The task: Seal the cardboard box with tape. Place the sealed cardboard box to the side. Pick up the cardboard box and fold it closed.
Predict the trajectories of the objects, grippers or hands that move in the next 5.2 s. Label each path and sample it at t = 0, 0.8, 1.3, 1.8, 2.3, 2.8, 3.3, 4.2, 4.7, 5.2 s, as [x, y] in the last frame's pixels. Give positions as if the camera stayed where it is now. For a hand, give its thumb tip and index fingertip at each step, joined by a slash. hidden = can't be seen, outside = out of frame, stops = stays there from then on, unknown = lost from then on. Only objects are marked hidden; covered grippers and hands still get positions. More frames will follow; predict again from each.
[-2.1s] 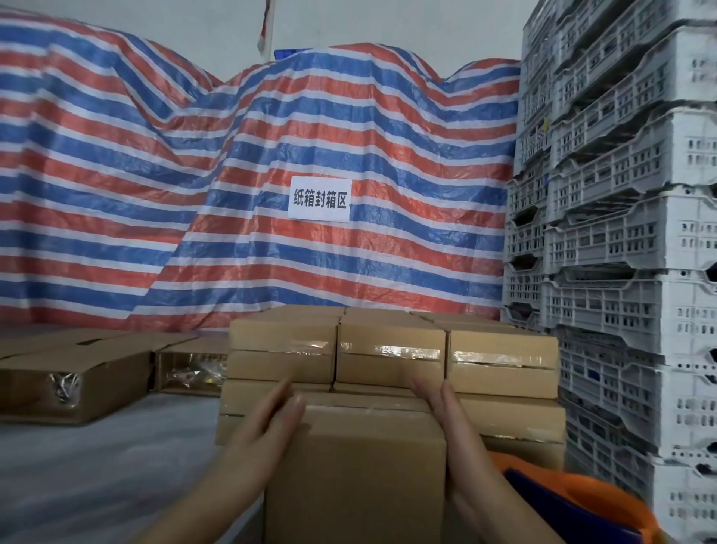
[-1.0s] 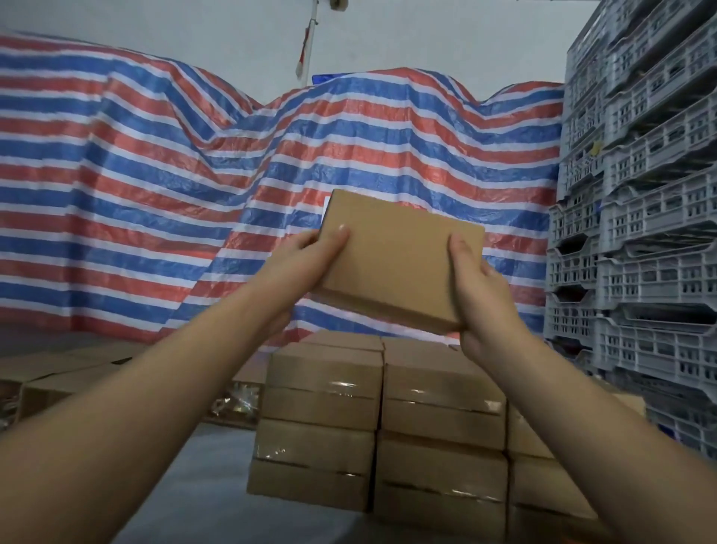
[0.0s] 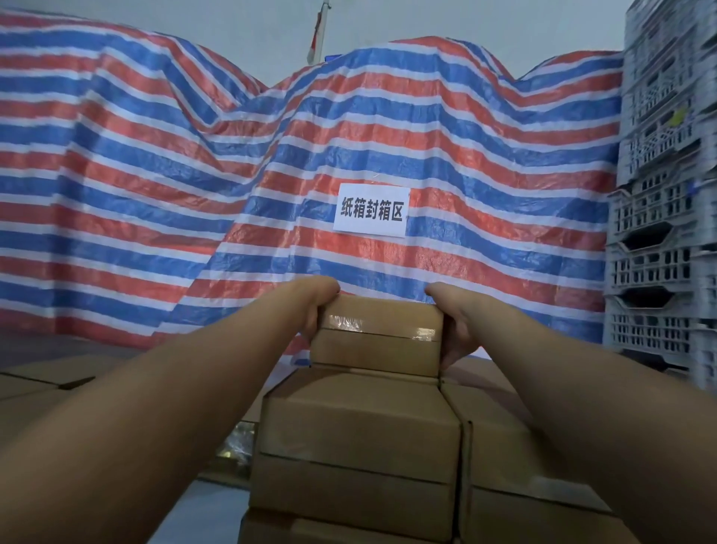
left hand: [340, 295]/[345, 309] [335, 275]/[336, 312] [335, 491]/outside outside outside outside outside [425, 531]/[426, 539] [387, 504]/outside outside
right hand: [423, 298]/[415, 325] [483, 272]/[491, 304] [431, 514]/outside [146, 412]/[109, 470] outside/[68, 383] [27, 444]/[39, 438] [60, 383]/[40, 415] outside [685, 531]/outside outside

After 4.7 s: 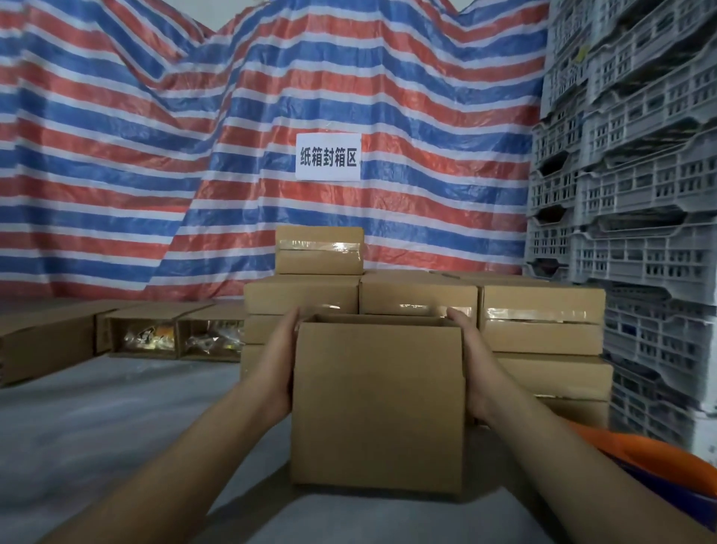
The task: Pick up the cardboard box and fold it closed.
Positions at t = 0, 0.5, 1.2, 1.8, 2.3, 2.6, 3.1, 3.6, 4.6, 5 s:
brown cardboard box: [379, 404] [380, 409] [379, 408] [376, 408] [377, 408] [376, 409] [376, 408] [379, 408] [378, 425] [377, 422]
left hand: [303, 303]/[343, 327] [302, 315]/[337, 333] [326, 337]/[320, 316] [328, 349]/[342, 346] [330, 344]/[338, 335] [330, 352]/[342, 354] [331, 350]/[344, 356] [286, 307]/[348, 341] [325, 351]/[313, 301] [332, 344]/[341, 338]
right hand: [441, 304]/[414, 338] [458, 321]/[428, 350] [460, 330]/[424, 359] [454, 324]/[423, 347] [445, 330]/[423, 349] [441, 330]/[422, 350] [426, 333]/[415, 356] [429, 343]/[418, 362] [418, 352]/[413, 316] [413, 350]/[406, 344]

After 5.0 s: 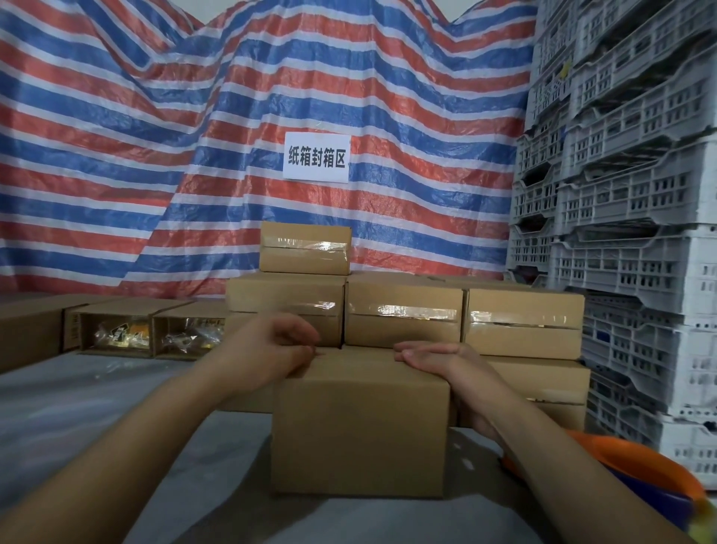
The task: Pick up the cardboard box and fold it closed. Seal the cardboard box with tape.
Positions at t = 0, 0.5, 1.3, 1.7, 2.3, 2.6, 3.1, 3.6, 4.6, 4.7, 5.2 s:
orange and blue tape dispenser: [633, 477] [633, 477] [577, 481] [508, 323] [372, 300] [370, 299] [373, 300] [363, 301] [380, 318] [379, 318] [388, 321]
left hand: [316, 345]/[326, 338] [406, 397]/[397, 345] [399, 356]/[387, 344] [351, 310]/[366, 341] [308, 276]/[352, 317] [318, 283]/[359, 311] [329, 294]/[336, 304] [303, 314]/[305, 314] [302, 316]/[299, 323] [298, 316]/[295, 321] [302, 343]/[296, 340]
right hand: [398, 352]/[391, 346] [432, 331]/[427, 334] [539, 442]/[602, 480] [510, 261]/[499, 306] [373, 250]/[377, 278] [375, 251]/[376, 284] [376, 249]/[373, 283] [358, 252]/[361, 283] [357, 277]/[376, 300] [356, 276]/[375, 301] [366, 279]/[386, 302]

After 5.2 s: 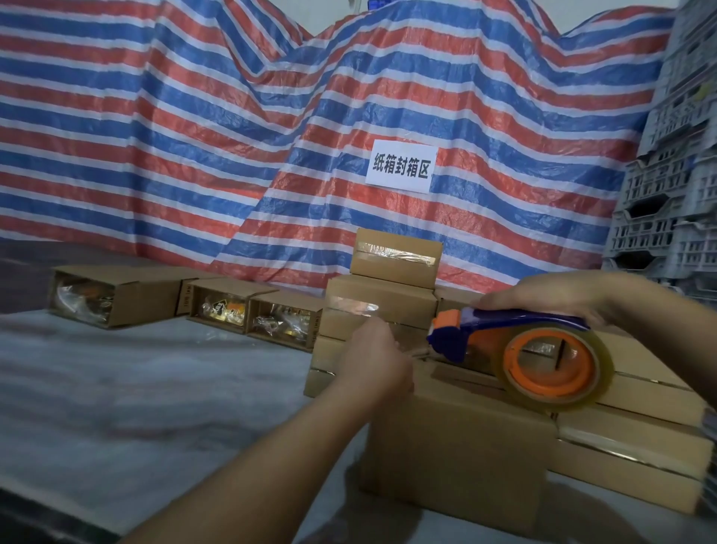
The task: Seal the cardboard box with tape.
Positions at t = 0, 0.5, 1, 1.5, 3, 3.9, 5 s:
brown cardboard box: [457, 449] [460, 438] [452, 436] [450, 436] [445, 440] [451, 443] [447, 446]
orange and blue tape dispenser: [524, 353] [546, 359] [512, 355] [502, 354] [604, 396] [706, 462] outside
left hand: [400, 351]/[396, 348] [381, 336]/[372, 329] [356, 356]/[352, 343] [362, 366]/[354, 352] [393, 342]/[374, 357] [520, 426]/[503, 371] [518, 421]/[503, 376]
right hand: [473, 301]/[486, 326] [482, 308]/[497, 333] [451, 307]/[470, 331] [441, 310]/[459, 333] [524, 333]/[527, 358] [577, 390]/[633, 431] [568, 329]/[539, 319]

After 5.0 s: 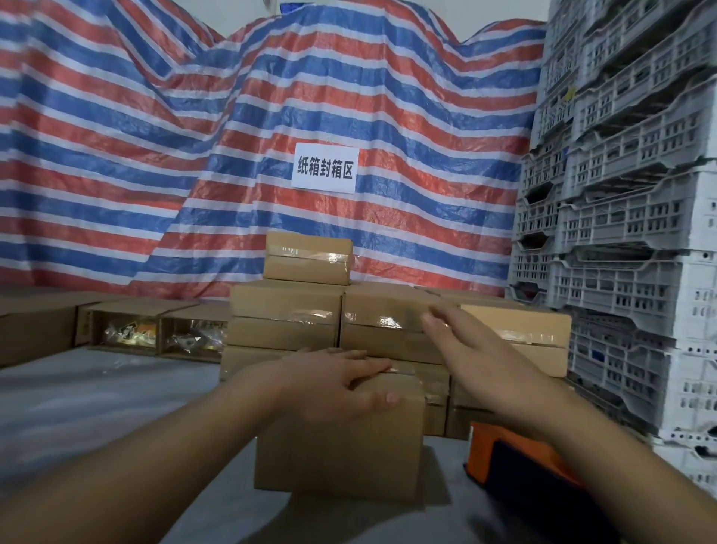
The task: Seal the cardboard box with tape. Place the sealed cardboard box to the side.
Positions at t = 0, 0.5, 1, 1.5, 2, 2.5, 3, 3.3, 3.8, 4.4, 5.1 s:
brown cardboard box: [341, 433] [339, 436] [339, 431] [339, 424] [339, 425] [356, 364] [405, 208] [407, 237] [397, 262] [395, 268] [395, 268]
left hand: [397, 397]/[395, 358] [397, 394]/[370, 334] [281, 373]/[286, 363] [292, 375]/[286, 368] [285, 362]/[287, 366] [296, 307]/[291, 296] [365, 168]/[363, 180] [379, 198]/[362, 215] [366, 234]/[359, 238] [350, 196]/[341, 215] [93, 165]/[54, 226]
right hand: [425, 306]/[415, 301] [389, 356]/[401, 331] [410, 353]/[414, 352] [391, 381]/[411, 372] [389, 379]/[401, 371] [401, 329]/[420, 309] [432, 187]/[447, 197] [429, 205]/[451, 219] [412, 238]/[421, 254] [419, 193]/[425, 215] [193, 241]/[208, 272]

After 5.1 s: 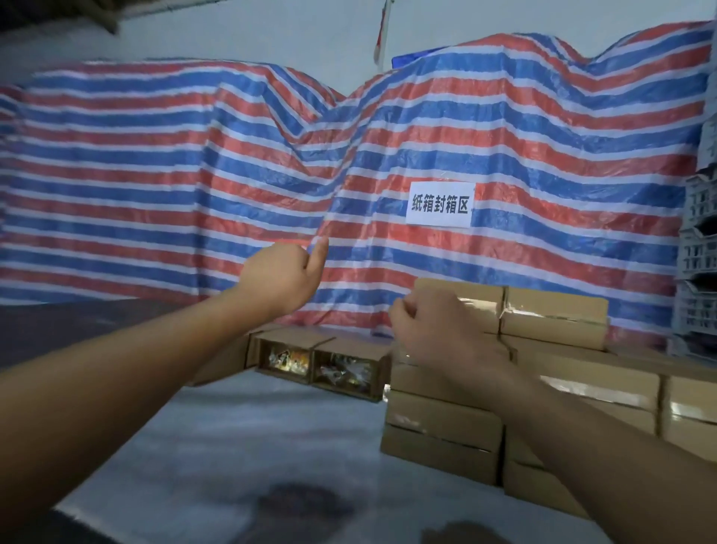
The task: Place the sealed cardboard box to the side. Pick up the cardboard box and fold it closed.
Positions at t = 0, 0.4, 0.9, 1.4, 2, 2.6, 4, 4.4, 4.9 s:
brown cardboard box: [221, 361] [221, 361] [205, 356] [201, 352] [303, 383] [522, 506] [545, 493] stops
left hand: [325, 238]/[296, 287] [210, 309]/[220, 297] [187, 348]/[196, 318] [201, 330]/[207, 329] [332, 318]/[322, 322] [562, 417]/[535, 423] [505, 432]/[520, 438] [495, 436]/[514, 434] [463, 385]/[513, 428]
right hand: [397, 300]/[416, 332] [288, 331]/[304, 348] [204, 354]/[232, 326] [198, 335]/[217, 318] [356, 306]/[351, 317] [599, 415]/[591, 430] [639, 436]/[606, 462] [645, 428]/[593, 447] [613, 452]/[595, 473]

